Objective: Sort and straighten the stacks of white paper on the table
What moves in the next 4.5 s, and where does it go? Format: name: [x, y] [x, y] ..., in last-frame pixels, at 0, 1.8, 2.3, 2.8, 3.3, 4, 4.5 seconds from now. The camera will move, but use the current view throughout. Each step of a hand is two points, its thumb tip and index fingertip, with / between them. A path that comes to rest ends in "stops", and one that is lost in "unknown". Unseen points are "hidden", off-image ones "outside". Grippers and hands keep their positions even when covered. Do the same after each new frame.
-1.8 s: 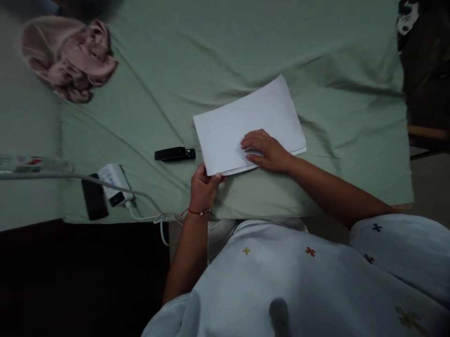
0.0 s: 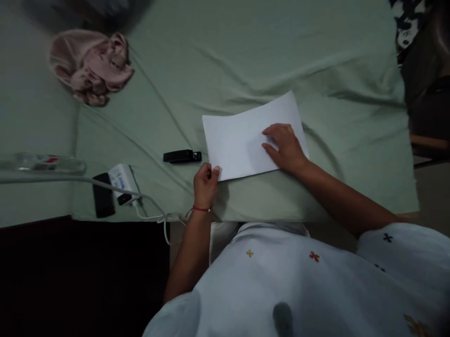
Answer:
stack of white paper: [255, 140] [256, 135] [248, 135] [243, 134] [243, 137] [237, 128] [229, 130]
left hand: [220, 166]/[215, 176] [218, 159]/[216, 158] [226, 167]/[223, 174] [227, 172]/[221, 172] [220, 164]/[218, 170] [184, 173]/[178, 163] [195, 177]/[184, 154]
right hand: [261, 146]/[259, 136] [285, 137]/[293, 139] [283, 128]/[289, 137] [283, 134]/[282, 138] [277, 150]/[282, 154] [262, 142]/[269, 147] [258, 144]/[262, 147]

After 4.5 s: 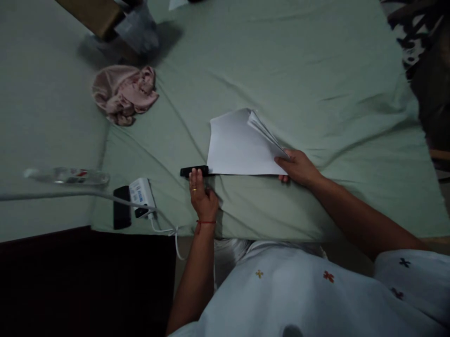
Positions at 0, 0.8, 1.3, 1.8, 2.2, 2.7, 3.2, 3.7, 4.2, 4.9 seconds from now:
stack of white paper: [243, 147] [270, 151] [266, 164] [270, 160] [268, 154] [271, 148] [273, 146] [269, 155] [269, 154] [271, 152]
left hand: [208, 191]/[199, 169] [212, 191]/[200, 179] [234, 187]/[232, 200] [236, 193]/[235, 188] [229, 188]/[230, 198] [231, 188]/[231, 198] [224, 189]/[232, 196] [225, 187]/[228, 196] [233, 191]/[232, 194] [223, 188]/[229, 198]
right hand: [271, 160]/[274, 163] [306, 154]/[309, 158] [308, 154]/[307, 156] [312, 150]/[313, 150] [311, 150]/[312, 150] [314, 147]/[317, 147] [315, 145]/[319, 146] [311, 151]/[313, 150] stops

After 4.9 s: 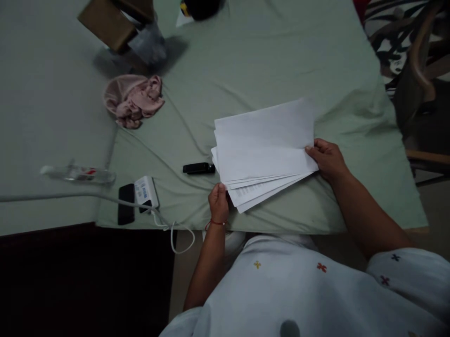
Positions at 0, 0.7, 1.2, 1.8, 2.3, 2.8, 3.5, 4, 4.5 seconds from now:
stack of white paper: [266, 151] [262, 146] [270, 137] [268, 162] [273, 173] [273, 161] [266, 146] [276, 168] [273, 168]
left hand: [221, 184]/[227, 194] [212, 183]/[222, 182] [219, 175]/[214, 181] [233, 177]/[226, 170] [235, 186]/[227, 177] unknown
right hand: [302, 148]/[304, 148] [305, 149]/[305, 149] [319, 150]/[319, 143] [302, 163]/[303, 160] [299, 172]/[300, 163] [295, 168]/[298, 161] [304, 152]/[306, 156] [299, 166]/[301, 160] [300, 154]/[297, 156]

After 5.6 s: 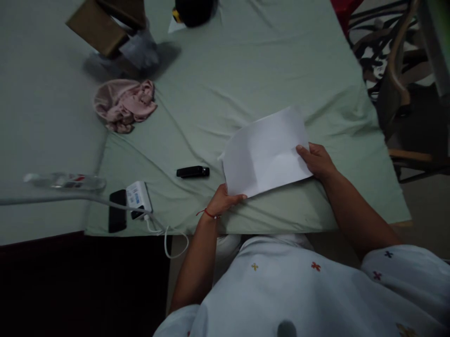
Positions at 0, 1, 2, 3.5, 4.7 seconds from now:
stack of white paper: [267, 154] [257, 143] [260, 151] [249, 142] [238, 146]
left hand: [248, 196]/[240, 191] [230, 172]/[231, 178] [245, 188]/[238, 191] [198, 183]/[198, 182] [201, 187]/[203, 167]
right hand: [296, 146]/[294, 154] [296, 152]/[296, 155] [292, 160]/[293, 158] [273, 159]/[280, 158] [261, 154]/[264, 157]

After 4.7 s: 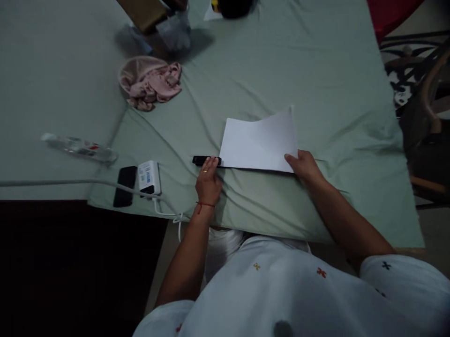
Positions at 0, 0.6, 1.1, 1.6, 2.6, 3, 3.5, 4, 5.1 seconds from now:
stack of white paper: [259, 143] [292, 175] [275, 157] [281, 144] [283, 123] [285, 120] [289, 115] [285, 119] [283, 123]
left hand: [214, 177]/[219, 157] [245, 182]/[250, 186] [248, 166]/[246, 174] [248, 146]/[249, 147] [248, 138]/[245, 147] [251, 141]/[247, 148] [252, 144]/[250, 148] [239, 134]/[244, 140] [244, 137]/[244, 148]
right hand: [280, 155]/[283, 159] [326, 184]/[328, 192] [317, 154]/[315, 156] [320, 143]/[321, 147] [324, 121]/[328, 125] [326, 120]/[330, 124] [328, 119]/[333, 123] [326, 119]/[330, 124] [325, 118]/[328, 127]

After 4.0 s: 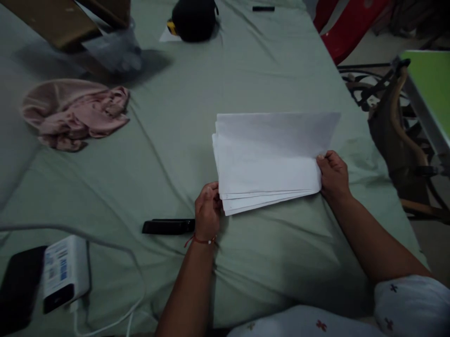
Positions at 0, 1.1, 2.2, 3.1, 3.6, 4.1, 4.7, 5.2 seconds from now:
stack of white paper: [271, 159] [269, 163] [275, 196] [270, 177] [274, 183] [270, 187] [266, 174] [264, 171]
left hand: [214, 187]/[222, 188] [221, 186]/[223, 196] [217, 206]/[212, 193] [226, 195]/[227, 189] [228, 209]/[218, 192] [228, 208]/[221, 194] [226, 197]/[224, 190] [244, 213]/[240, 223]
right hand: [316, 155]/[319, 158] [315, 155]/[318, 163] [317, 191]/[308, 183] [306, 171]/[307, 167] [326, 176]/[320, 159] [308, 177]/[309, 169] [302, 177]/[300, 173] [302, 170]/[306, 175]

